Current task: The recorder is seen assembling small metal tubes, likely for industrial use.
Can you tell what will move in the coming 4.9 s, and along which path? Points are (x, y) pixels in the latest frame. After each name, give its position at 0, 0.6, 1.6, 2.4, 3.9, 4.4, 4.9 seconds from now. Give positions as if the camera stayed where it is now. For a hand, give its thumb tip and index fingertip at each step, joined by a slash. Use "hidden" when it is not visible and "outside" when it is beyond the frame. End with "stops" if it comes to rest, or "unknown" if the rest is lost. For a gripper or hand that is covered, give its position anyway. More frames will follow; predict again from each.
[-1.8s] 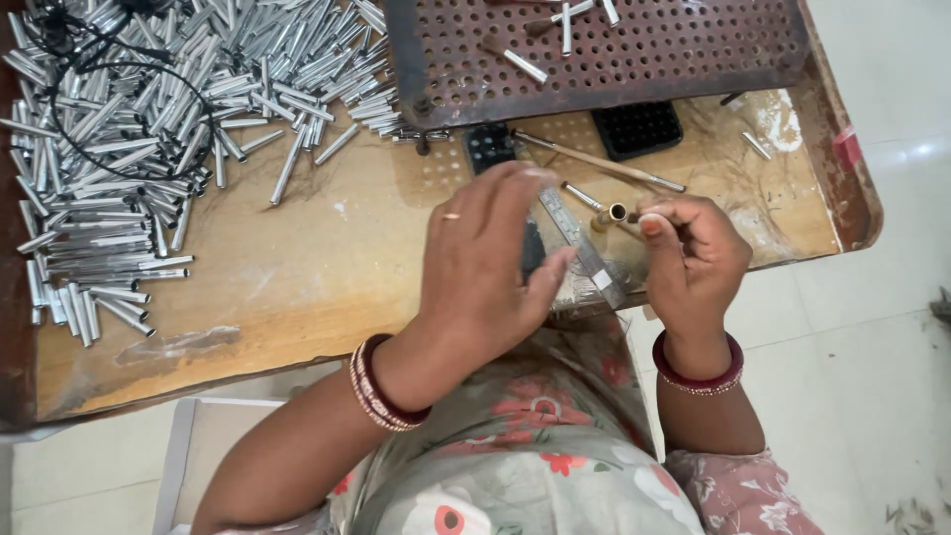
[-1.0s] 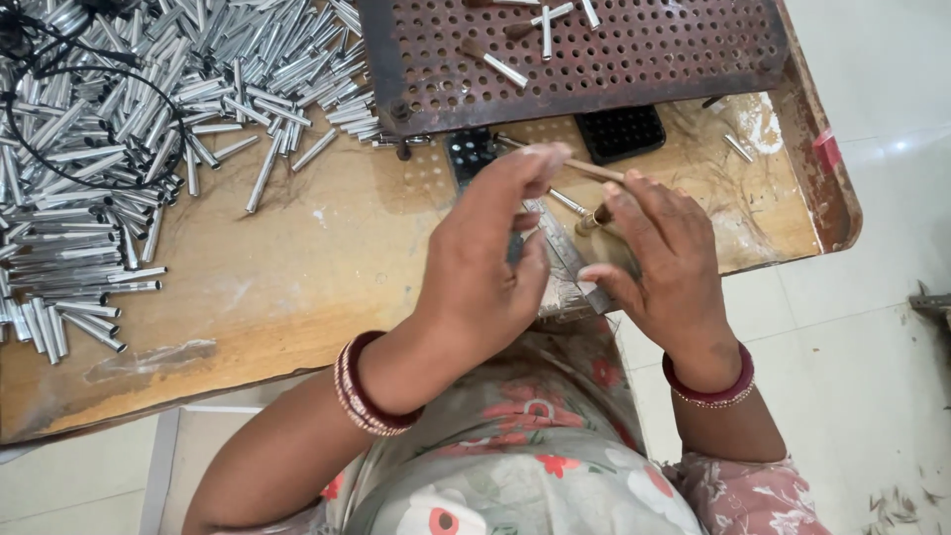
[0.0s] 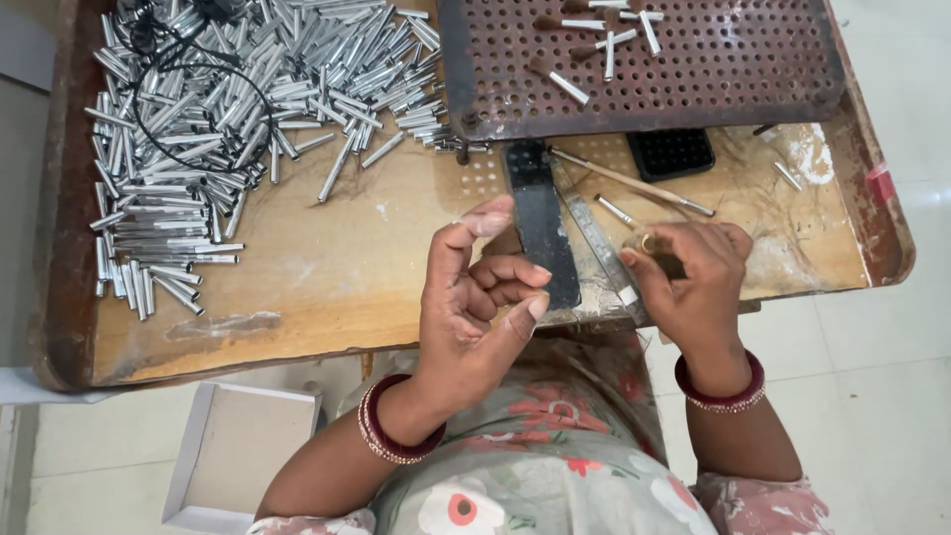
silver metal tube: (382, 150) (382, 150) (382, 150) (382, 150) (470, 177) (606, 328) (604, 336)
tuft of brown bristles: (649, 241) (651, 238) (651, 232) (625, 306) (626, 305) (630, 329) (623, 330)
left hand: (538, 303)/(496, 225) (473, 263)/(467, 249) (544, 284)/(534, 278) (619, 310)/(615, 315) (442, 199)/(449, 176) (573, 326)/(577, 309) (566, 332)/(574, 316)
right hand: (629, 252)/(655, 233) (621, 254)/(648, 238) (639, 232)/(654, 230) (635, 322)/(643, 304) (646, 292)/(653, 285) (660, 327)/(645, 314) (635, 337)/(646, 324)

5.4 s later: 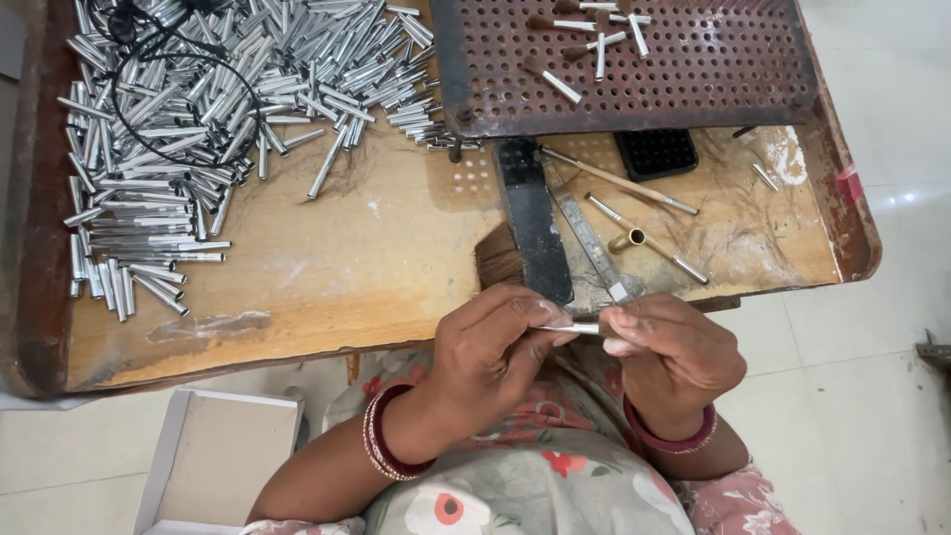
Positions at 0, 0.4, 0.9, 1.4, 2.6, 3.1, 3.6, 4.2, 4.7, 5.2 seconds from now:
silver metal tube: (576, 327) (580, 334) (621, 302) (500, 273) (593, 338) (586, 353) (578, 349) (660, 328) (636, 333) (595, 345)
tuft of brown bristles: (605, 328) hidden hidden hidden (578, 327) (573, 329) (568, 331) (651, 307) (626, 312) (585, 322)
left hand: (555, 330)/(551, 312) (566, 340)/(561, 324) (502, 282)/(512, 245) (500, 282)/(499, 272) (590, 350)/(589, 329) (559, 330)/(560, 337) (585, 360)/(583, 345) (604, 409)/(586, 368) (602, 396)/(577, 366) (586, 346)/(585, 338)
right hand: (622, 340)/(633, 317) (635, 437)/(626, 305) (645, 323)/(656, 305) (659, 233)/(674, 221) (600, 365)/(609, 326) (591, 370)/(609, 346) (574, 361)/(593, 343) (664, 339)/(680, 332) (649, 340)/(646, 332) (597, 387)/(599, 372)

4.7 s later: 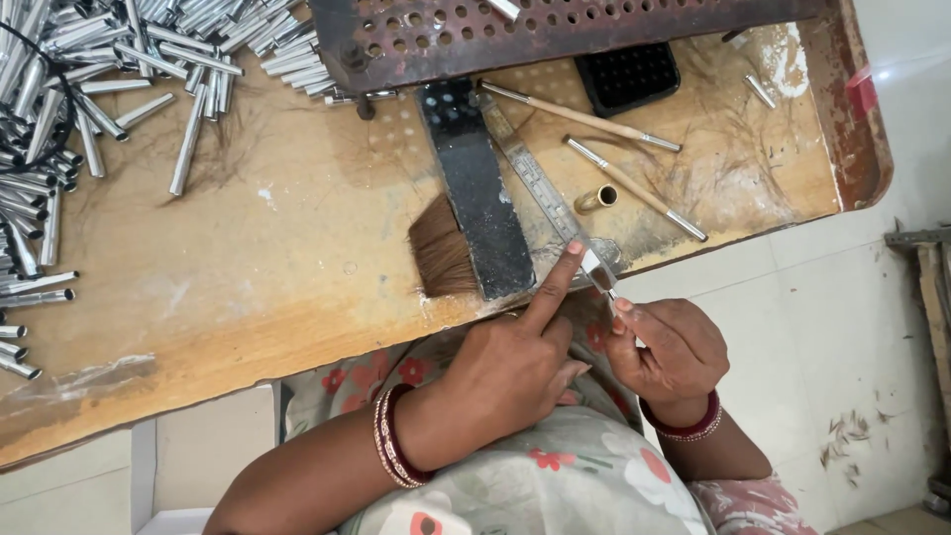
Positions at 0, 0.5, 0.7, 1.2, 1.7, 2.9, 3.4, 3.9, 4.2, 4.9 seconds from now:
silver metal tube: (614, 305) (556, 331) (561, 329) (568, 187) (577, 11) stops
tuft of brown bristles: (602, 281) (547, 307) (545, 308) (539, 170) outside stops
tuft of brown bristles: hidden hidden hidden hidden hidden (525, 321) (555, 321) (609, 196) (612, 196) (613, 188)
left hand: (578, 375)/(549, 344) (555, 332)/(555, 320) (555, 327)/(558, 309) (454, 320)/(414, 222) (403, 398)/(380, 249) (504, 331)/(491, 325) (531, 333)/(528, 340) (604, 237)/(608, 125) (595, 216)/(617, 135) (436, 272)/(393, 232)
right hand: (629, 308)/(625, 302) (571, 375)/(571, 364) (569, 349)/(568, 328) (578, 115)/(602, 72) (487, 330)/(500, 314) (537, 320)/(564, 307) (598, 315)/(603, 295) (622, 191)/(630, 188) (608, 204)/(612, 188) (593, 236)/(665, 148)

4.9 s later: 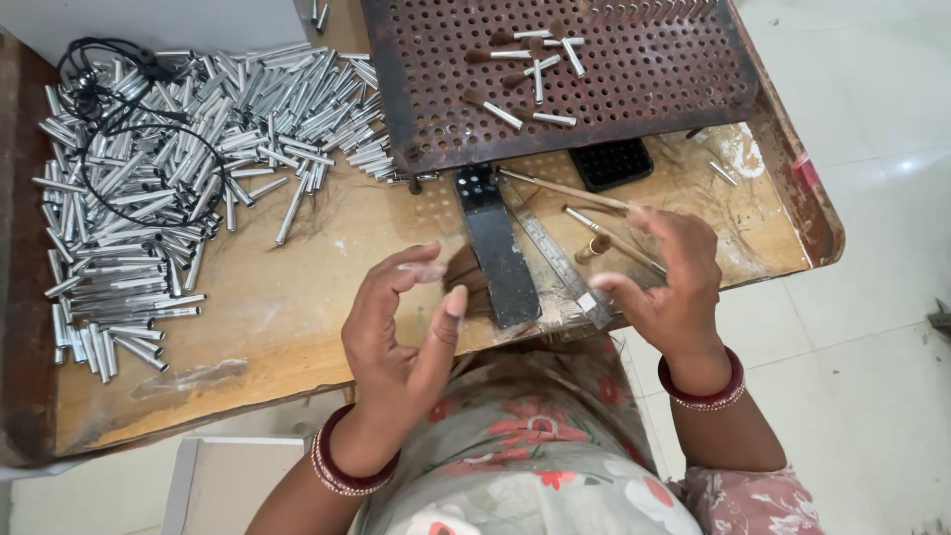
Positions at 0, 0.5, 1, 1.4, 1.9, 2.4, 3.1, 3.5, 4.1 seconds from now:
silver metal tube: (267, 187) (267, 187) (267, 187) (267, 187) (267, 187) (267, 187) (267, 187) (375, 253) (570, 373)
tuft of brown bristles: (600, 242) (613, 247) (609, 249) (604, 244) (604, 238) (598, 314) hidden hidden hidden
left hand: (466, 300)/(436, 271) (451, 284)/(441, 308) (448, 284)/(438, 286) (445, 293)/(428, 285) (457, 292)/(438, 285) (581, 335)/(571, 300) (556, 332)/(559, 342) (292, 201)/(292, 193) (561, 354)/(568, 340)
right hand: (589, 279)/(637, 211) (591, 261)/(601, 240) (581, 266)/(609, 246) (577, 263)/(603, 243) (599, 238)/(608, 235) (637, 312)/(621, 308) (583, 325)/(594, 319) (626, 308)/(630, 296) (614, 329)/(619, 315)

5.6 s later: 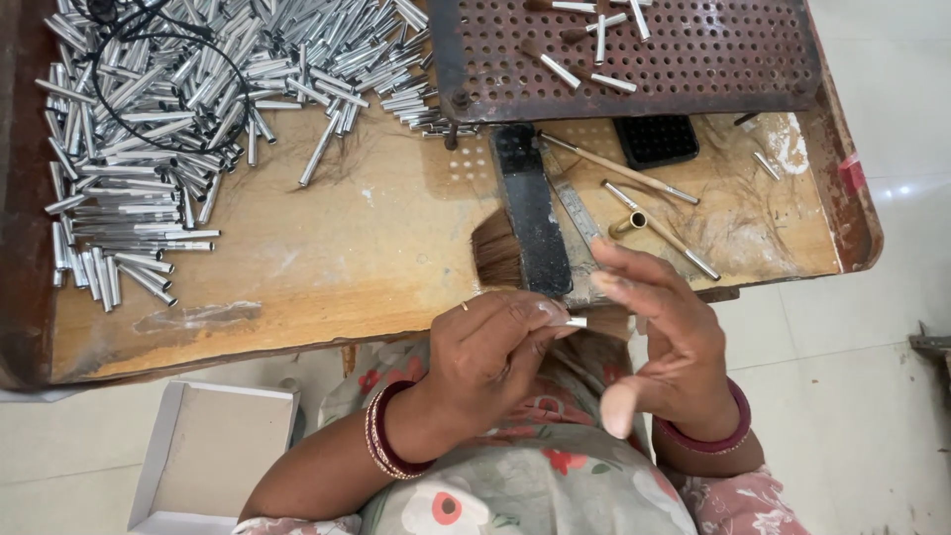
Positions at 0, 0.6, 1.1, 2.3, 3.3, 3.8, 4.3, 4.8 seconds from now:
silver metal tube: (571, 321) (571, 330) (526, 295) (570, 327) (589, 348) (594, 344) (635, 330) (633, 328)
tuft of brown bristles: (606, 321) hidden hidden (552, 311) (577, 315) (588, 317) (626, 309) (622, 303)
left hand: (557, 325)/(552, 313) (565, 337)/(557, 321) (538, 312)/(537, 297) (562, 323)/(564, 319) (556, 325)/(568, 328) (590, 351)/(602, 353) (595, 396)/(575, 372) (605, 359)/(597, 342)
right hand: (599, 362)/(610, 303) (610, 428)/(603, 289) (647, 244)/(667, 234) (615, 306)/(634, 280) (587, 364)/(601, 344) (576, 391)/(589, 367) (648, 339)/(648, 330) (639, 338)/(649, 331)

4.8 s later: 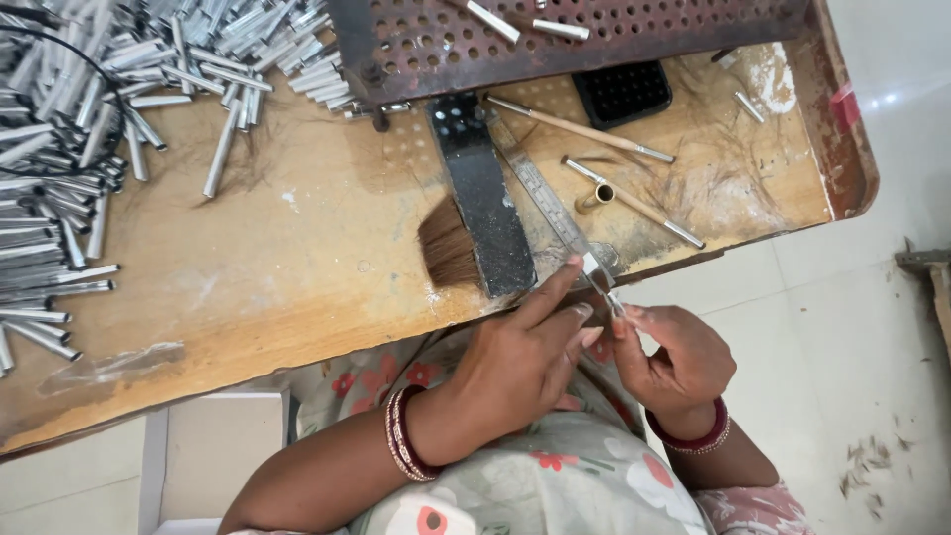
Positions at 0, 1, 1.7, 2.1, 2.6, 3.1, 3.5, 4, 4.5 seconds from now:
silver metal tube: (614, 305) outside stops
tuft of brown bristles: (600, 279) outside stops
tuft of brown bristles: hidden hidden hidden (446, 272) (502, 275) (527, 309) (499, 300) (573, 306) hidden
left hand: (583, 343)/(573, 325) (473, 281)/(439, 182) (397, 325)/(328, 215) (428, 306)/(408, 255) (439, 300)/(434, 283) (522, 326)/(517, 332) (478, 308)/(482, 321) (539, 305)/(531, 318) (577, 222)/(609, 133)
right hand: (620, 315)/(630, 309) (573, 206)/(582, 159) (486, 300)/(495, 277) (457, 270)/(467, 263) (524, 281)/(538, 260) (532, 342)/(547, 289) (624, 272)/(628, 249) (621, 302)/(622, 283) (615, 194)/(619, 194)

